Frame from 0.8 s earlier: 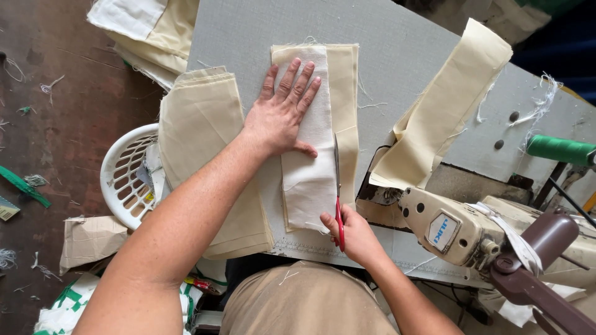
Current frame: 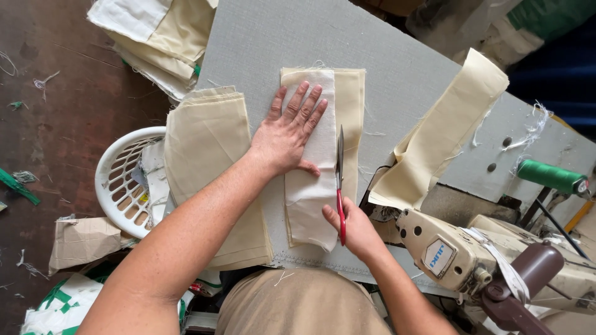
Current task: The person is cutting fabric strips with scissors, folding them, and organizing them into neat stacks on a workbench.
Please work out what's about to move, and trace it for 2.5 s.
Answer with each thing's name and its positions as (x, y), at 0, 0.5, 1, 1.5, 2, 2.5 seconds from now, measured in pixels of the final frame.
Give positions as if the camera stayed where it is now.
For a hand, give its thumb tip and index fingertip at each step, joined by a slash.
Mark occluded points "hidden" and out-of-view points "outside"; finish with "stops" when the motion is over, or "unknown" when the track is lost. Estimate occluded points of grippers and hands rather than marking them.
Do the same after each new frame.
red-handled scissors: (340, 189) (338, 171) (336, 145) (338, 134) (361, 124) (386, 297)
beige fabric stack with white top strip: (312, 158) (312, 158) (312, 158) (312, 158) (312, 158) (315, 184)
narrow beige fabric offcut: (350, 152) (350, 152) (350, 152) (350, 152) (350, 152) (376, 277)
left hand: (320, 178)/(325, 101) (318, 177)/(324, 100) (321, 178)/(324, 100) (317, 175)/(323, 100) (319, 174)/(324, 98) (335, 179)/(309, 124)
right hand: (319, 199)/(334, 216) (320, 186)/(335, 201) (315, 160)/(331, 178) (318, 149)/(334, 168) (338, 148)/(350, 159) (393, 310)/(395, 289)

